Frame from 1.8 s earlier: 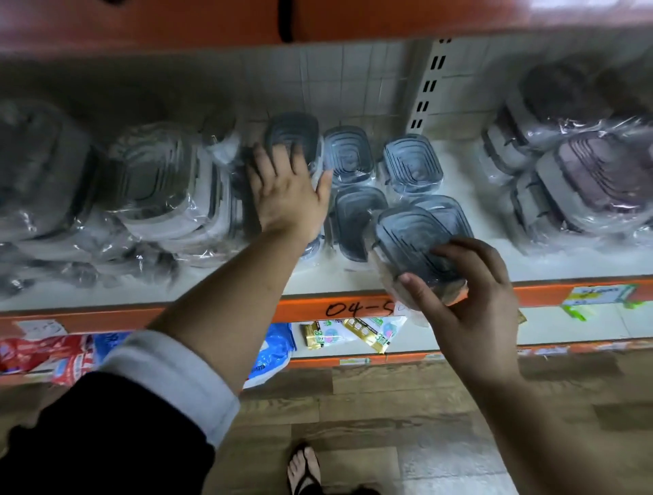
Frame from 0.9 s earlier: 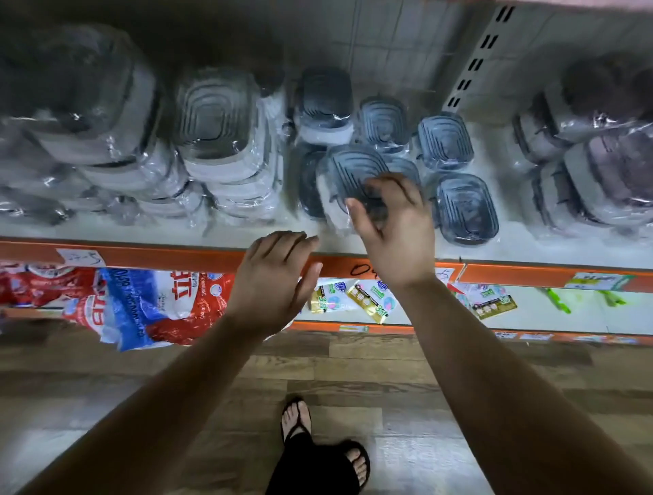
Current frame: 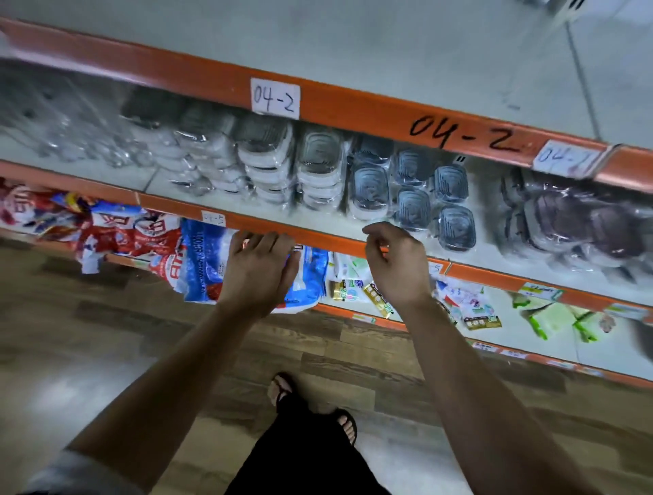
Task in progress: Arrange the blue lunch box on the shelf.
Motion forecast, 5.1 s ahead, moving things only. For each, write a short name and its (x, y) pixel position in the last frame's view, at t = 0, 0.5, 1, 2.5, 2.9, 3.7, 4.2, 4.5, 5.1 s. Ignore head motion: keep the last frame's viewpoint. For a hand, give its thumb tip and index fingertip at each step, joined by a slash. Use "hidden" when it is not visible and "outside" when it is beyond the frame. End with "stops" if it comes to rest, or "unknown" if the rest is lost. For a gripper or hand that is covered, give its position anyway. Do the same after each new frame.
blue-lidded lunch box: hidden outside outside outside outside outside outside (79, 127) (428, 320)
blue-lidded lunch box: hidden outside outside outside outside outside outside (106, 325) outside
left hand: (292, 250)/(281, 255) outside outside outside outside outside outside (25, 153)/(116, 118) (415, 349)/(415, 298)
right hand: (375, 239)/(364, 232) (123, 113)/(114, 107) outside outside outside outside outside (57, 316)/(115, 324) outside

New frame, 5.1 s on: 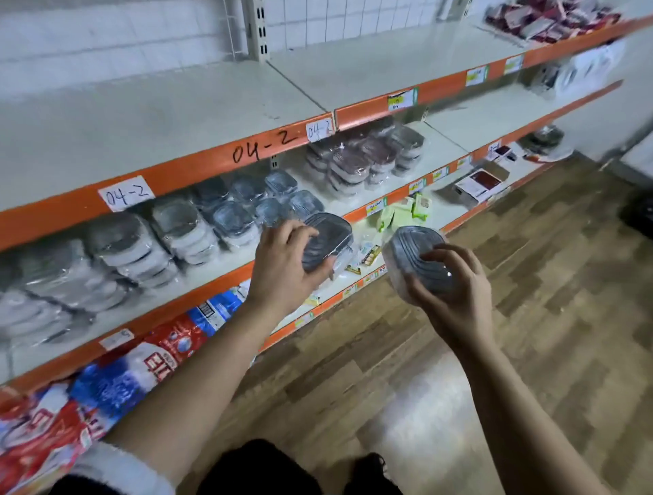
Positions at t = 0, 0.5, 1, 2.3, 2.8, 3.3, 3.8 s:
blue-lidded lunch box: (325, 242) (315, 223) (283, 204) (260, 184) stops
blue-lidded lunch box: (418, 262) (382, 217) (338, 206) (286, 176) stops
left hand: (332, 259)/(312, 240) (326, 232)/(304, 229) (295, 208)/(276, 207) (293, 214)/(283, 219) (298, 222)/(289, 226) (290, 238)/(285, 251) (93, 293)/(90, 299)
right hand: (410, 277)/(420, 261) (378, 232)/(380, 221) (337, 219)/(337, 210) (281, 179)/(284, 170) (308, 201)/(304, 193) (318, 198)/(314, 198) (150, 220)/(144, 224)

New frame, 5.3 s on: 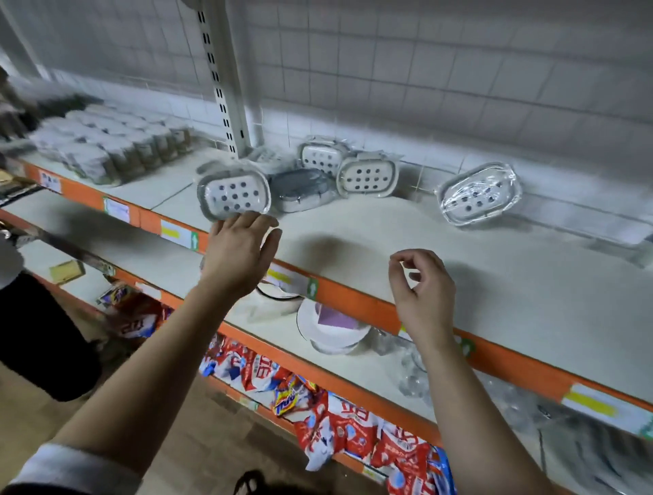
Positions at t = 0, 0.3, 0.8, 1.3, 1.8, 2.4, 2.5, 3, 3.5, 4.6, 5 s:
blue-lidded lunch box: (235, 194) (239, 195) (248, 202) (234, 202) (232, 208) (251, 215) (268, 221) (482, 394) outside outside outside
blue-lidded lunch box: (302, 190) (302, 190) (302, 190) (302, 190) (298, 185) (342, 222) (358, 229) outside hidden hidden outside
left hand: (275, 232)/(272, 229) (203, 174)/(204, 170) (214, 176)/(221, 169) (215, 211)/(213, 193) (212, 217)/(219, 207) (233, 223)/(238, 214) (249, 231)/(253, 221) (474, 442)/(458, 392) outside outside outside
right hand: (396, 264)/(392, 261) (323, 227)/(319, 223) (315, 215)/(313, 210) (320, 207)/(316, 202) (282, 189)/(285, 179) (311, 229)/(333, 217) (326, 237)/(350, 221) outside unknown

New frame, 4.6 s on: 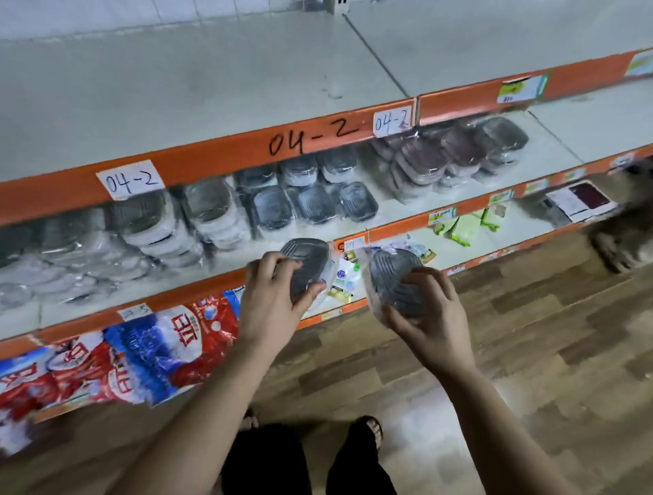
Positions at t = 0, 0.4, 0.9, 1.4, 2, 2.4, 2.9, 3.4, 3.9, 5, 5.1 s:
blue-lidded lunch box: (307, 267) (328, 210) (321, 192) (322, 201) (322, 201) (322, 201) (322, 201) hidden hidden hidden hidden
blue-lidded lunch box: (395, 282) (409, 251) (391, 226) (365, 190) (364, 195) (364, 195) (364, 195) hidden hidden hidden hidden
left hand: (319, 284)/(294, 269) (346, 222)/(319, 216) (340, 189)/(313, 184) (337, 221)/(329, 215) (351, 243)/(340, 242) (276, 299)/(268, 304) outside unknown
right hand: (384, 306)/(401, 284) (402, 267)/(409, 251) (386, 241)/(391, 226) (359, 201)/(367, 188) (378, 232)/(374, 219) (343, 255)/(337, 250) outside outside outside outside outside

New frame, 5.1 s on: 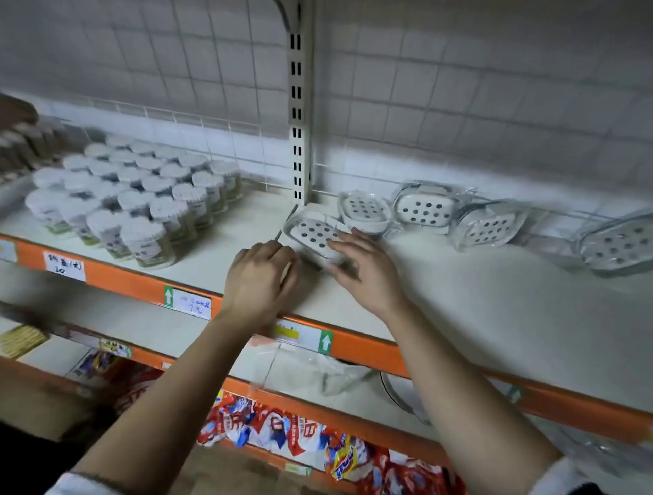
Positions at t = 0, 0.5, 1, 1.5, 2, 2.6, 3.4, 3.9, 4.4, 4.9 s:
blue-lidded lunch box: (318, 237) (337, 254) (388, 268) (449, 282) (473, 288) (470, 282) (471, 281) (494, 299) outside hidden
blue-lidded lunch box: (364, 211) (364, 211) (364, 211) (364, 211) (391, 237) (400, 260) (376, 256) (402, 270) outside outside
left hand: (293, 264)/(286, 270) (284, 261)/(281, 265) (335, 274)/(333, 275) (377, 278)/(369, 273) (377, 266)/(379, 238) (400, 286)/(396, 260) (361, 258)/(353, 239) (408, 300)/(385, 270) outside unknown
right hand: (328, 268)/(331, 246) (334, 295)/(355, 270) (390, 281)/(393, 254) (464, 285)/(483, 276) (475, 290)/(483, 285) (454, 297)/(479, 275) (455, 296)/(479, 277) (480, 315)/(503, 292) outside unknown

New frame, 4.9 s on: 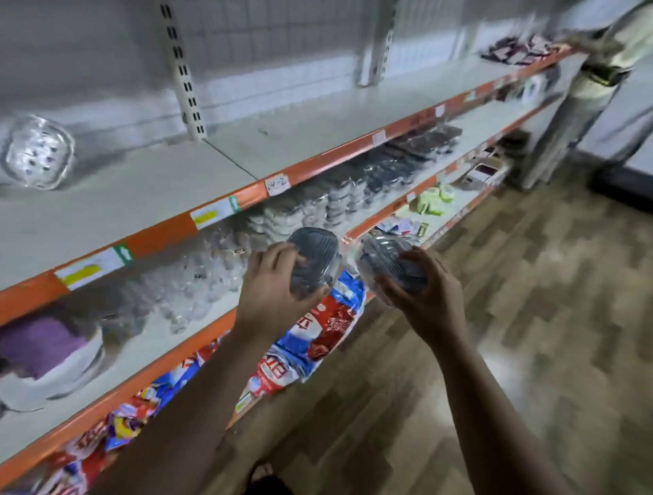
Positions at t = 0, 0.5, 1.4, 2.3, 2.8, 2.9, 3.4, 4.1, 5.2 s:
blue-lidded lunch box: (390, 263) (462, 193) (483, 143) (432, 147) (425, 150) (420, 153) (400, 155) (392, 152) (392, 152)
blue-lidded lunch box: (313, 260) (405, 200) (438, 165) (369, 156) (365, 162) stops
left hand: (326, 286)/(299, 267) (403, 229)/(383, 217) (439, 184)/(420, 185) (371, 163)/(355, 160) (378, 175)/(366, 172) (384, 181)/(374, 181) (384, 187)/(375, 185) (385, 190)/(374, 184) (373, 168)/(361, 178)
right hand: (378, 279)/(397, 259) (442, 223)/(452, 211) (468, 174)/(465, 170) (421, 169)/(421, 165) (412, 170)/(413, 165) (406, 170)/(407, 165) (390, 170)/(389, 165) (385, 170)/(381, 164) (388, 136)/(382, 139)

